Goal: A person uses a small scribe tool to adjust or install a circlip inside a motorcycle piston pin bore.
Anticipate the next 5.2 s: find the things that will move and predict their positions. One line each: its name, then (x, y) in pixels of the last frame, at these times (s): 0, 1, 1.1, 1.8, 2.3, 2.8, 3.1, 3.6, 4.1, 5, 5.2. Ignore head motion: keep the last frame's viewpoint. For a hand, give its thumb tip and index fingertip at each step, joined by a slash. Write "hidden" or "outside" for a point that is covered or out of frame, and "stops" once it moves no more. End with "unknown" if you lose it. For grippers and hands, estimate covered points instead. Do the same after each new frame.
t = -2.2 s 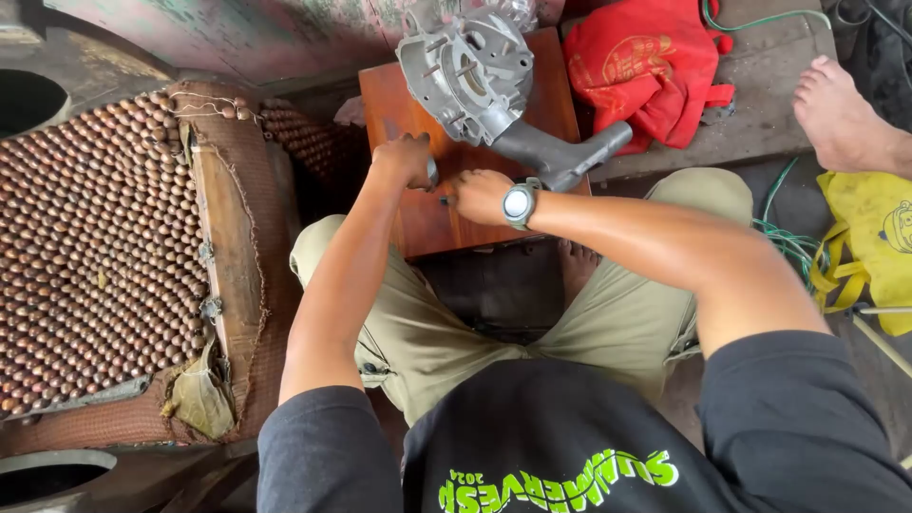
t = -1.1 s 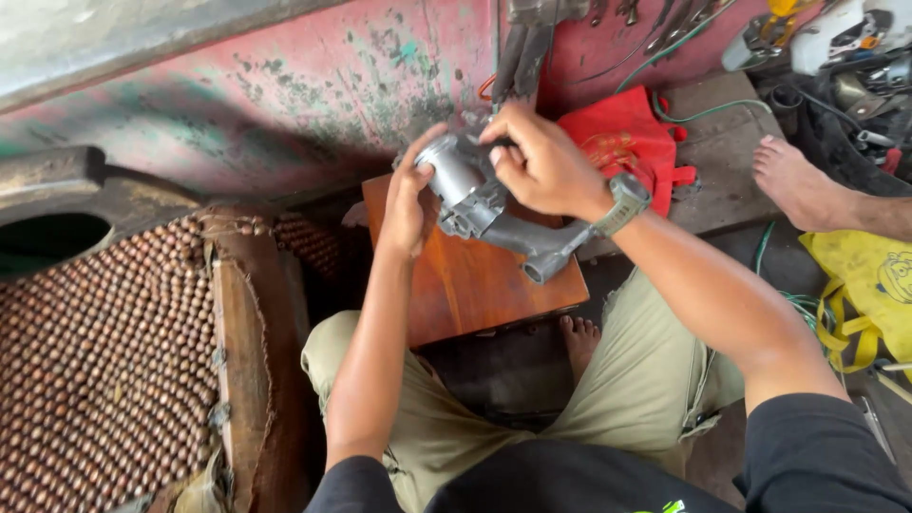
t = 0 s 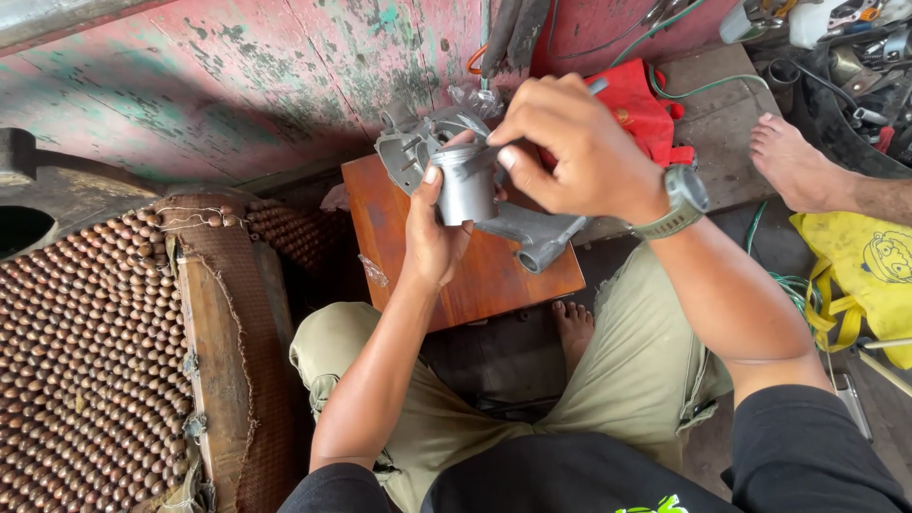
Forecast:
silver metal piston: (465, 184) (457, 177) (460, 180) (453, 178) (446, 174) (437, 172) (438, 172) stops
long flat dark grey strip tool: (524, 134) (507, 175) (513, 161) (514, 158) (523, 132) (509, 138) (505, 142) (507, 148) (515, 136) (522, 131) (527, 122)
left hand: (437, 167)/(472, 135) (436, 172)/(457, 125) (437, 172)/(458, 128) (437, 172)/(459, 130) (425, 165)/(455, 139) (408, 160)/(446, 131) (408, 160)/(447, 133) (417, 164)/(448, 130) (421, 166)/(454, 133) (457, 184)/(450, 132) (451, 183)/(448, 129)
right hand: (507, 150)/(497, 142) (488, 192)/(478, 191) (494, 180)/(486, 172) (489, 172)/(484, 163) (498, 148)/(487, 141) (480, 150)/(465, 152) (475, 154)/(461, 156) (481, 163)/(465, 154) (483, 157)/(472, 145) (497, 148)/(482, 139) (505, 134)/(489, 131)

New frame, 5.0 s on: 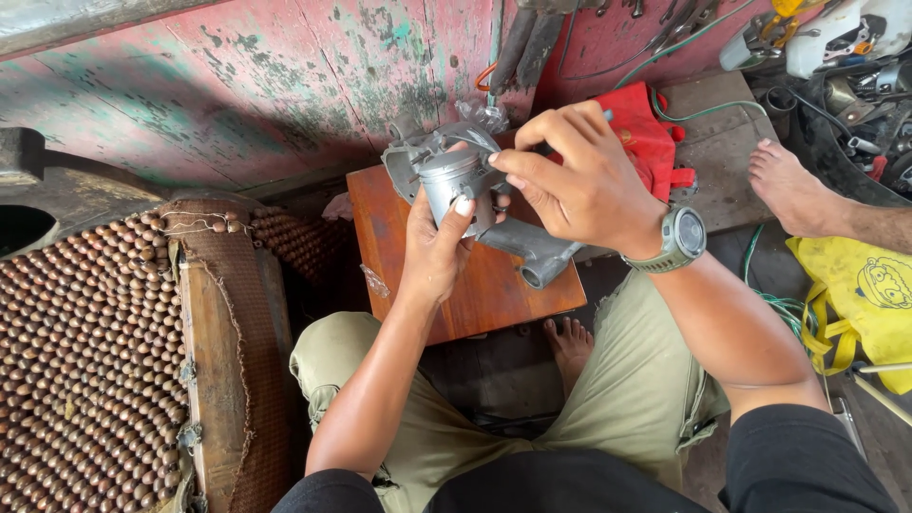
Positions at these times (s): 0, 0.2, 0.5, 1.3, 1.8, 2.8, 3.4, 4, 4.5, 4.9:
silver metal piston: (456, 191) (455, 192) (453, 192) (479, 193) (481, 199) (473, 215) (473, 220) (478, 224) stops
long flat dark grey strip tool: (539, 151) (543, 143) (543, 143) (557, 159) (545, 173) (558, 185) (551, 168) (552, 171) (553, 161) (552, 164)
left hand: (470, 200)/(463, 148) (465, 200)/(461, 145) (463, 203)/(453, 141) (492, 217)/(465, 139) (492, 216)/(469, 142) (485, 230)/(458, 165) (483, 235)/(465, 166) (494, 242)/(483, 170) (506, 238)/(486, 170) (505, 238)/(487, 171)
right hand: (513, 167)/(497, 157) (521, 153)/(505, 149) (519, 157)/(503, 150) (535, 176)/(517, 169) (522, 184)/(498, 178) (532, 197)/(504, 180) (526, 198)/(500, 187) (527, 194)/(503, 194) (533, 183)/(505, 186) (529, 194)/(504, 200)

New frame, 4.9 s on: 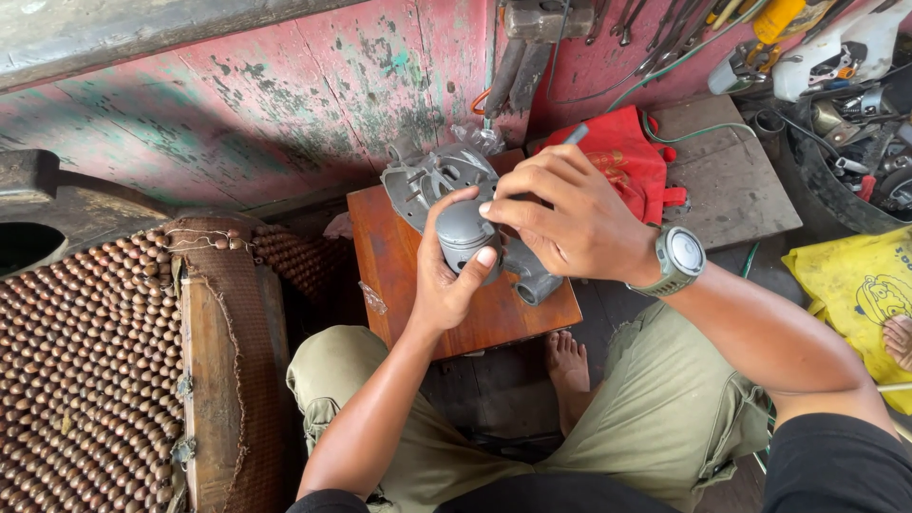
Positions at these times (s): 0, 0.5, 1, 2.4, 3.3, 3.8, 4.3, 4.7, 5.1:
long flat dark grey strip tool: (530, 182) (530, 181) (529, 189) (541, 209) (548, 203) (546, 204) (551, 199) (550, 207) (549, 207)
left hand: (489, 253)/(473, 189) (481, 254)/(473, 191) (478, 257)/(475, 191) (471, 251)/(463, 186) (465, 245)/(452, 184) (466, 250)/(452, 178) (472, 245)/(443, 178) (476, 245)/(440, 183) (482, 244)/(441, 185)
right hand: (509, 210)/(486, 216) (505, 207)/(484, 212) (506, 215)/(483, 218) (507, 218)/(477, 205) (511, 207)/(481, 194) (510, 210)/(480, 197) (516, 202)/(487, 186) (512, 208)/(483, 194) (511, 210)/(480, 193)

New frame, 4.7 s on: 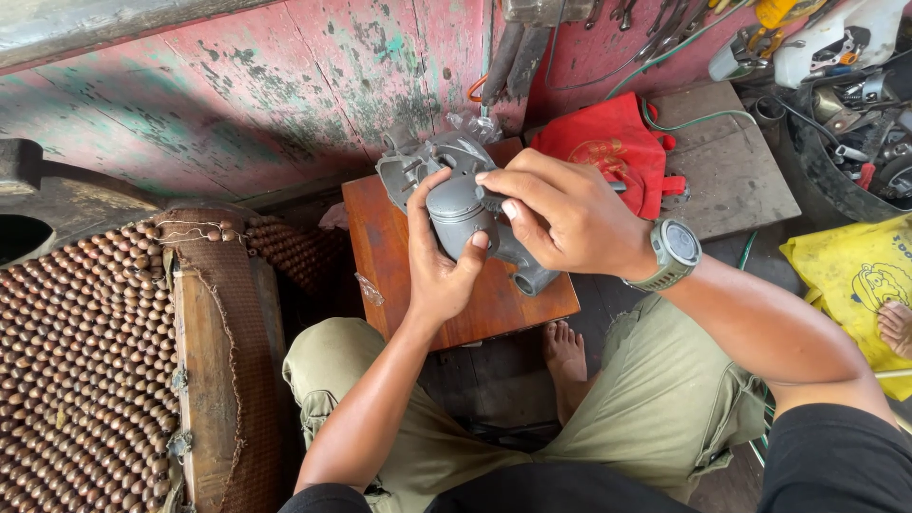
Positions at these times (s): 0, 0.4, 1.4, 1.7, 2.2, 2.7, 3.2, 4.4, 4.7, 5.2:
left hand: (472, 235)/(434, 171) (478, 234)/(436, 173) (482, 233)/(432, 178) (486, 231)/(434, 178) (491, 233)/(433, 177) (481, 238)/(435, 179) (485, 236)/(432, 179) (493, 226)/(429, 167) stops

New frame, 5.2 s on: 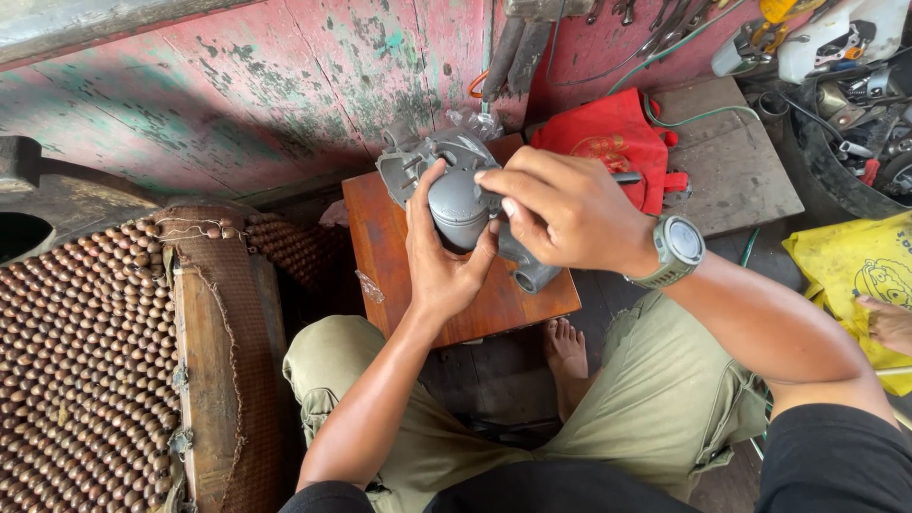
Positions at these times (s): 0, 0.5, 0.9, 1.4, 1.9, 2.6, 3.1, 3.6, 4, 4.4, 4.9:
silver metal piston: (459, 209) (464, 214) (466, 218) (460, 219) (462, 221) stops
left hand: (496, 226)/(434, 164) (499, 232)/(447, 169) (497, 235)/(452, 173) (499, 233)/(445, 179) (500, 232)/(445, 179) (499, 236)/(447, 184) (500, 234)/(443, 182) (502, 237)/(449, 189) stops
right hand: (510, 195)/(478, 181) (514, 192)/(480, 182) (513, 200)/(480, 192) (504, 222)/(468, 215) (509, 216)/(473, 211) (502, 226)/(472, 224) (511, 211)/(479, 204) (509, 221)/(473, 217) (508, 228)/(475, 228) (508, 222)/(479, 227) (504, 247)/(473, 257)

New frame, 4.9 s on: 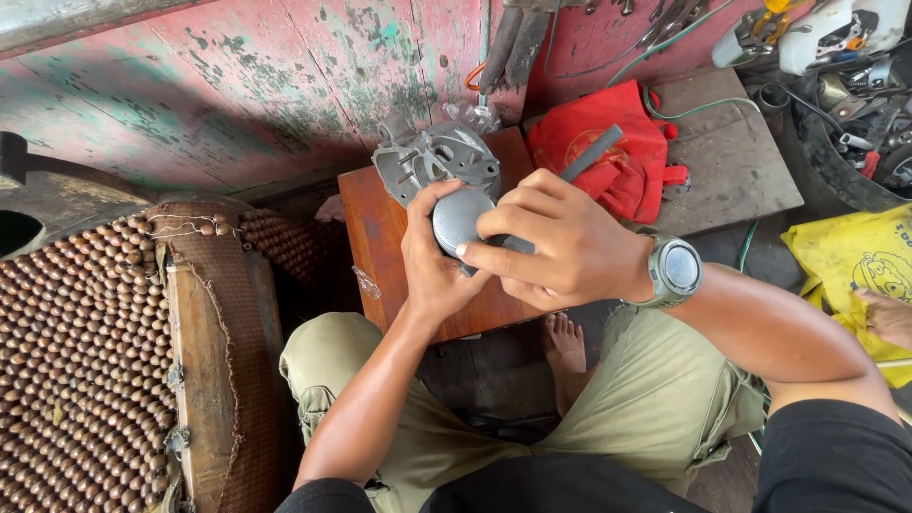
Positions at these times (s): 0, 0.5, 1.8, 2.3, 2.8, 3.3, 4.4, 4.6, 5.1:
long flat dark grey strip tool: (542, 198) (542, 193) (550, 179) (547, 189) (538, 205) (543, 194) (541, 207) (552, 182) (547, 192)
left hand: (499, 237)/(445, 188) (500, 235)/(448, 186) (496, 236)/(446, 188) (498, 241)/(450, 189) (503, 246)/(449, 192) (503, 246)/(449, 191) (509, 256)/(453, 193) stops
right hand: (502, 245)/(470, 255) (503, 239)/(469, 246) (506, 222)/(475, 229) (504, 239)/(472, 243) (497, 255)/(467, 262) (506, 241)/(471, 249) (504, 254)/(466, 265) (508, 232)/(475, 236) (511, 243)/(469, 250)

